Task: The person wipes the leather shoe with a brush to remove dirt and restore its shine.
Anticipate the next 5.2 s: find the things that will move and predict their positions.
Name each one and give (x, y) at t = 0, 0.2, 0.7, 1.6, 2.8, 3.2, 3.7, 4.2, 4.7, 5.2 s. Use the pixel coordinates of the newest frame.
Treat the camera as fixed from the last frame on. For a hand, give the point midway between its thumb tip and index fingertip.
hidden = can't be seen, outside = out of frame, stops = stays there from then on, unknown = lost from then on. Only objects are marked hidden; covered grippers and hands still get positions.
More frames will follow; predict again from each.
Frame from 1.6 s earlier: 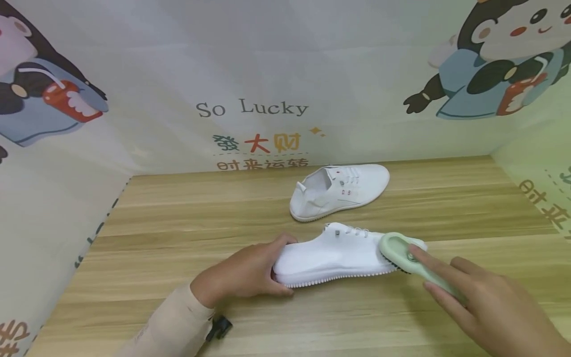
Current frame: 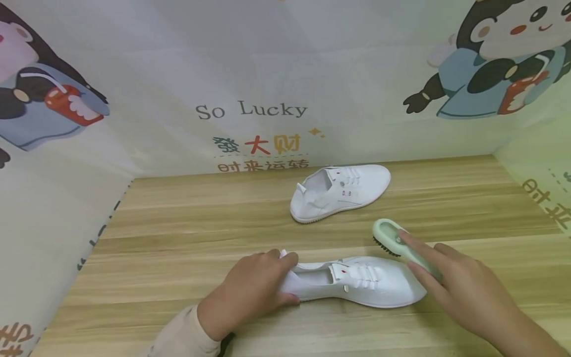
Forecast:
white leather shoe: (350, 281) (342, 272) (335, 265) stops
pale green shoe brush: (403, 248) (402, 250) (409, 263) (412, 255) (404, 260) (409, 256) (400, 262) (404, 261) stops
left hand: (287, 279) (282, 274) (276, 267) stops
right hand: (389, 244) (388, 245) (392, 257) (393, 250) (387, 256) (392, 253) (385, 256) (390, 256) stops

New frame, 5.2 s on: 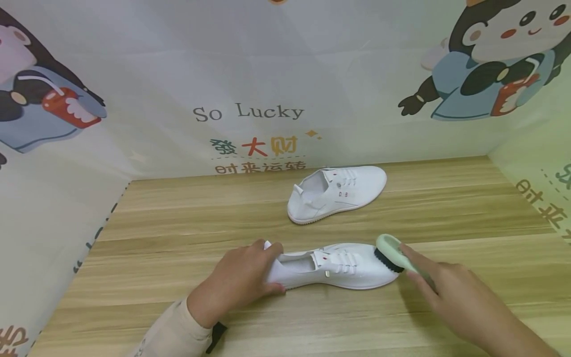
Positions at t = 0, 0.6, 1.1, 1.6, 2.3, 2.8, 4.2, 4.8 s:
pale green shoe brush: (403, 260) (395, 267) (404, 264) (409, 262) (392, 268) (406, 265) (402, 253) (401, 252)
right hand: (387, 254) (380, 260) (390, 257) (393, 256) (379, 264) (391, 260) (389, 249) (388, 247)

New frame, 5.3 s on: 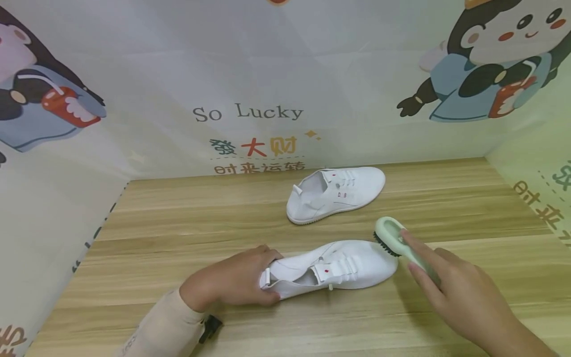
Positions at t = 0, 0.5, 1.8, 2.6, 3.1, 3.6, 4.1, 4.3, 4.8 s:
pale green shoe brush: (403, 245) (404, 242) (403, 241) (329, 260) (307, 271) (329, 265) (374, 260) (387, 262) (376, 263)
left hand: (276, 274) (279, 260) (281, 250) (273, 248) (274, 249) (275, 251) stops
right hand: (390, 244) (391, 241) (390, 243) (320, 259) (299, 271) (320, 268) (358, 261) (375, 264) (366, 264)

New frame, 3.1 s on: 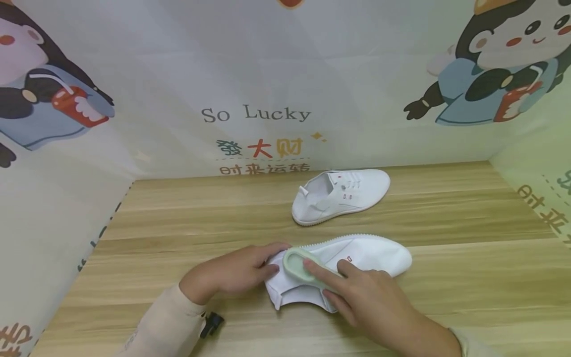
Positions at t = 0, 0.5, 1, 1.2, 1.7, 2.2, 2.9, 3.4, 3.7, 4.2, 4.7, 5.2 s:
pale green shoe brush: (314, 272) (336, 266) (381, 262) (393, 264) (383, 265) (346, 262) (316, 274) (318, 277) (339, 272) (378, 262) (399, 262) (350, 269)
right hand: (306, 272) (327, 269) (365, 263) (381, 265) (372, 265) (336, 262) (311, 274) (312, 278) (328, 271) (365, 265) (383, 263) (339, 268)

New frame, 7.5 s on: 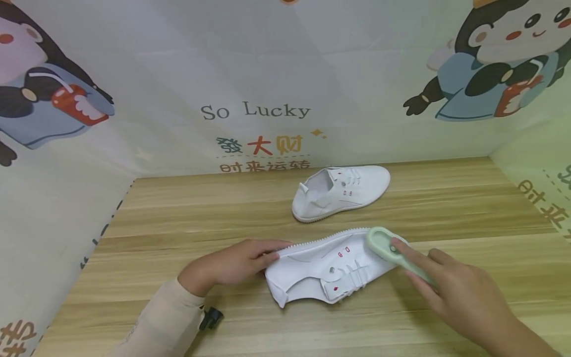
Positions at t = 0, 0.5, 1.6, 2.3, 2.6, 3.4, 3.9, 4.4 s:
pale green shoe brush: (396, 254) (362, 261) (311, 274) (350, 264) (375, 258) (364, 260) (337, 265) (316, 273)
right hand: (384, 254) (351, 260) (304, 275) (341, 263) (364, 258) (354, 260) (327, 265) (308, 273)

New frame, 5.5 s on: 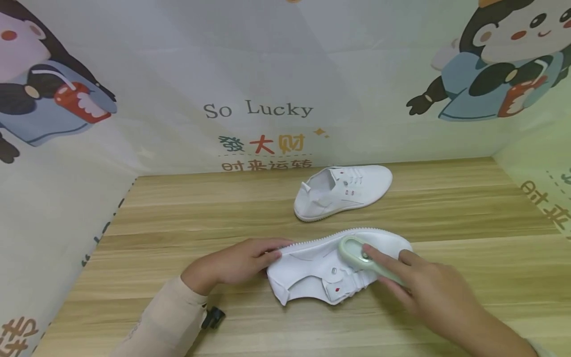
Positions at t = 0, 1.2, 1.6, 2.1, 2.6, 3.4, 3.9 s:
pale green shoe brush: (368, 260) (351, 262) (328, 270) (324, 270) (363, 260) (385, 254) (393, 249)
right hand: (359, 261) (341, 263) (320, 270) (318, 271) (353, 260) (376, 257) (385, 247)

